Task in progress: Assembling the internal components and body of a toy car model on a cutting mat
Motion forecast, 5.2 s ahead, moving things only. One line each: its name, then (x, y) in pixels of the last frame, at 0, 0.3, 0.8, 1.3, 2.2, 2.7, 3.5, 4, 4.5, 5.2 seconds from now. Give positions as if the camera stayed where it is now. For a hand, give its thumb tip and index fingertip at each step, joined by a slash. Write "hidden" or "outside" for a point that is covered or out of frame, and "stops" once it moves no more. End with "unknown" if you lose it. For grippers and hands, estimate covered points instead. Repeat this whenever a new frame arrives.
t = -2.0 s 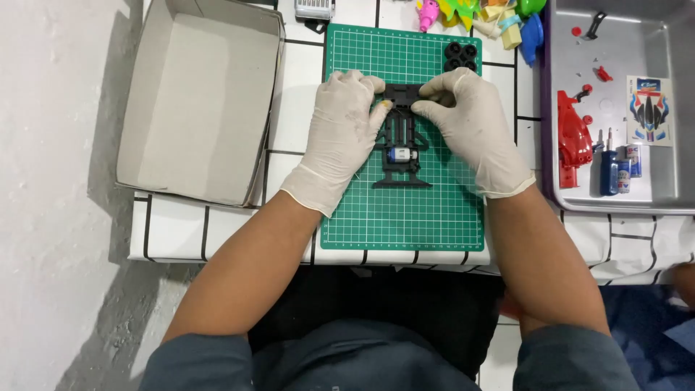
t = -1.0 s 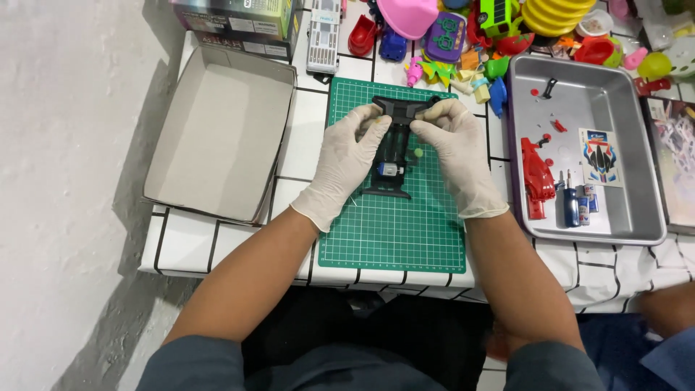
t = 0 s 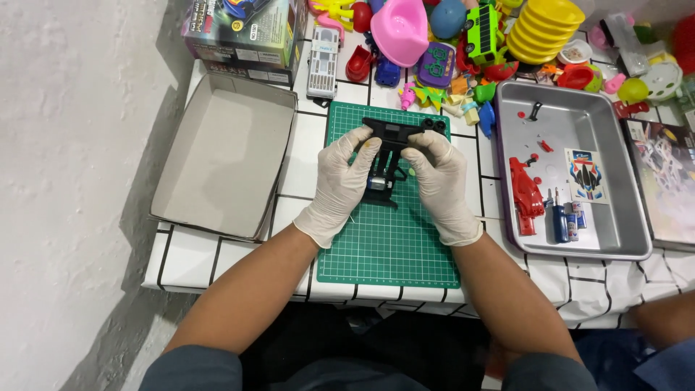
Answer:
black toy car chassis: (383, 162) (383, 164) (382, 165) (383, 170) (385, 166) (387, 164) (386, 165) (389, 166) (384, 173) (384, 178)
left hand: (376, 138)/(377, 133) (377, 140)/(377, 136) (377, 139)/(375, 140) (379, 140)/(383, 138) (383, 145)/(379, 143) (389, 150)/(383, 143) (383, 146)/(384, 136) (389, 147)/(390, 131) stops
right hand: (402, 149)/(408, 138) (402, 148)/(406, 138) (394, 153)/(398, 143) (415, 142)/(394, 144) (399, 152)/(401, 148) (395, 154)/(403, 149) (391, 154)/(398, 148) (402, 146)/(408, 132) (392, 163)/(389, 130) (397, 160)/(390, 138)

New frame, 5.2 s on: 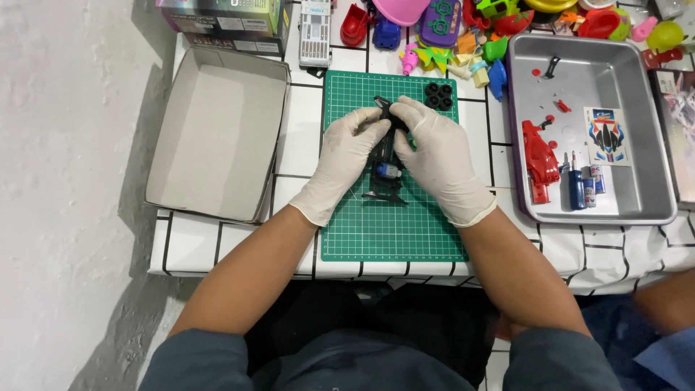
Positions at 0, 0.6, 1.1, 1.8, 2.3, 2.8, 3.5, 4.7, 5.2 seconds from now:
blue and white AA battery: (589, 192) (589, 192) (589, 192) (589, 192) (589, 192) (589, 192) (589, 192) (591, 185) (502, 136)
left hand: (394, 122)/(385, 109) (395, 125)/(387, 113) (393, 121)/(389, 109) (389, 120)/(390, 112) (386, 121)/(387, 112) (378, 116)/(381, 103) (384, 120)/(382, 114) (381, 116)/(381, 106) (380, 115)/(381, 105)
right hand: (400, 131)/(391, 107) (403, 135)/(396, 111) (401, 134)/(397, 113) (403, 133)/(396, 111) (403, 134)/(395, 115) (412, 131)/(405, 118) (401, 130)/(397, 112) (590, 198)/(593, 202) (512, 138)/(516, 124)

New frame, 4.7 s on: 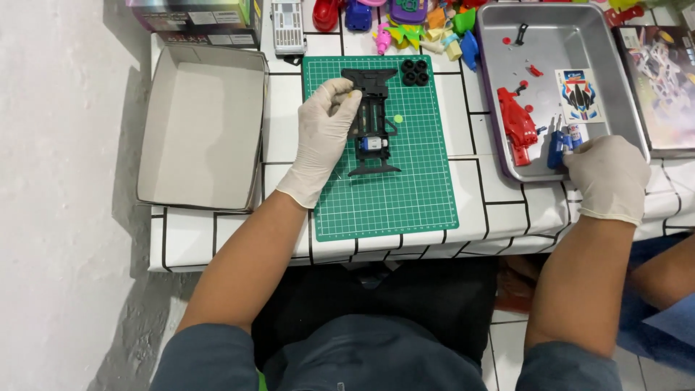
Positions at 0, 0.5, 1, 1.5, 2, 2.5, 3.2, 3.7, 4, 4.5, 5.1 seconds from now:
black toy car chassis: (371, 121) (369, 121) (365, 118) (369, 120) (371, 107) stops
blue and white AA battery: (567, 144) (473, 99) (368, 108) (360, 107) (366, 99) stops
left hand: (357, 95)/(357, 86) (356, 94)/(356, 85) (350, 88)/(348, 88) (358, 93)/(356, 88) (366, 95)/(353, 74) (364, 96)/(350, 73) (373, 103)/(356, 72) (375, 104)/(356, 71) (371, 105)/(353, 74) stops
right hand: (568, 157)/(572, 162) (484, 101)/(486, 87) (373, 128)/(368, 115) (370, 128)/(370, 107) (376, 121)/(392, 87) (374, 119)/(385, 98) (371, 118)/(386, 96) (371, 118)/(385, 98) (370, 121)/(380, 101) (377, 115)/(380, 104) (373, 116)/(375, 114)

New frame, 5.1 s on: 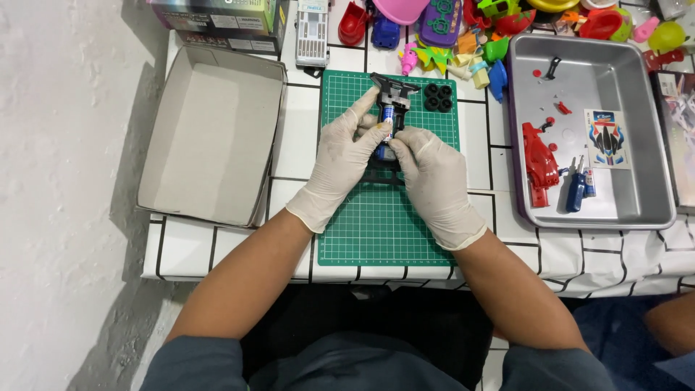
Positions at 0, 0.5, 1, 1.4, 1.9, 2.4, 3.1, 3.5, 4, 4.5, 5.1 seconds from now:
black toy car chassis: (390, 129) (388, 129) (391, 130) (392, 129) (396, 127) (397, 126) (399, 131) (395, 125) (395, 127) (400, 130) (401, 140)
blue and white AA battery: (388, 123) (387, 123) (390, 123) (390, 123) (391, 121) (391, 121) (392, 127) (388, 120) (390, 124) (393, 129) (397, 137)
blue and white AA battery: (589, 182) (589, 182) (589, 182) (589, 182) (589, 182) (555, 162) (491, 124) (409, 119) (401, 127) (406, 130) (407, 141)
left hand: (390, 125)/(375, 89) (389, 127)/(374, 92) (390, 130)/(373, 92) (394, 132)/(376, 90) (400, 129)/(393, 94) (397, 129)/(392, 98) (398, 130)/(398, 102) (402, 126)/(395, 94) (402, 130)/(397, 98) (406, 142)/(401, 110) (416, 148)/(414, 119)
right hand: (392, 141)/(394, 140) (393, 141)/(395, 142) (396, 140)/(398, 143) (394, 141)/(397, 141) (410, 137)/(406, 125) (595, 168)/(599, 156) (490, 130)/(495, 100) (401, 126)/(418, 96) (404, 127)/(408, 104) (402, 129)/(434, 103) (414, 118)/(418, 118)

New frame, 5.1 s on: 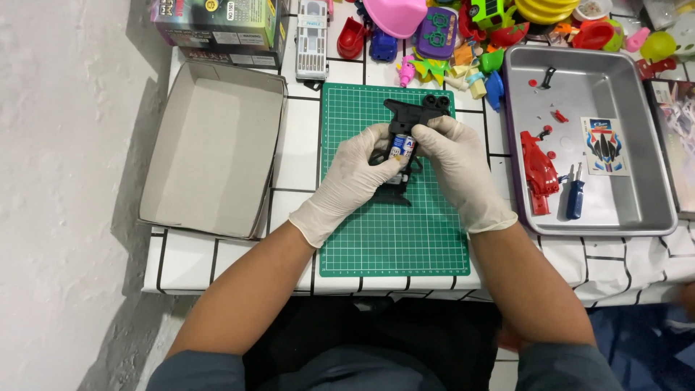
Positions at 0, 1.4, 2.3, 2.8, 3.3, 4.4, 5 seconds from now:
black toy car chassis: (401, 151) (379, 133) (381, 120) (383, 116) stops
blue and white AA battery: (396, 149) (373, 128) (375, 110) stops
blue and white AA battery: (406, 152) (385, 128) (388, 110) stops
left hand: (415, 159)/(413, 131) (388, 134)/(387, 119) (407, 118)/(394, 103) (404, 116)/(387, 87) stops
right hand: (413, 129)/(416, 130) (455, 104)/(444, 104) (439, 111)/(432, 110) (413, 143)/(403, 113) (397, 152)/(381, 132) stops

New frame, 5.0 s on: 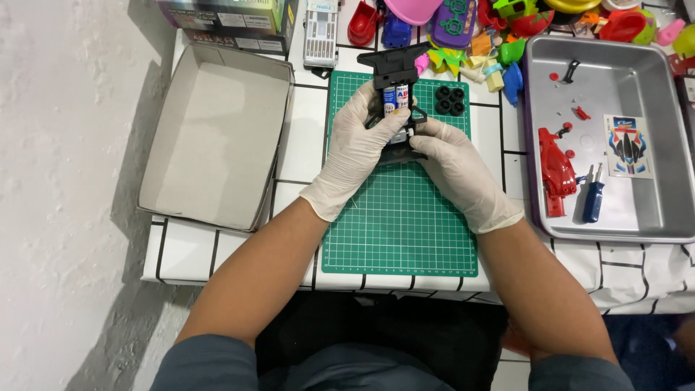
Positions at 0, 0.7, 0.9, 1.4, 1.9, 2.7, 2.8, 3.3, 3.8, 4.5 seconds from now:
black toy car chassis: (396, 106) (397, 105) (397, 105) (418, 134) (420, 136) (417, 126) stops
blue and white AA battery: (389, 102) (389, 102) (390, 102) (412, 129) (416, 129) (414, 121) (412, 120) (409, 120) (415, 121) (436, 114)
blue and white AA battery: (403, 101) (402, 101) (403, 101) (424, 131) (427, 133) (423, 125) (423, 123) hidden hidden (457, 150)
left hand: (413, 110)/(398, 77) (413, 110)/(398, 77) (413, 110)/(399, 76) (438, 140)/(431, 111) (434, 143)/(424, 118) (426, 123)/(426, 97) (421, 120)/(422, 96) (414, 122)/(411, 97) (412, 119)/(411, 95) (408, 112)/(406, 92)
right hand: (406, 142)/(393, 124) (405, 142)/(390, 125) (406, 144)/(391, 123) (442, 110)/(424, 97) (444, 108)/(428, 97) (421, 119)/(432, 107) (415, 124)/(434, 112) (423, 129)/(418, 119) (404, 135)/(417, 129) (438, 122)/(437, 124)

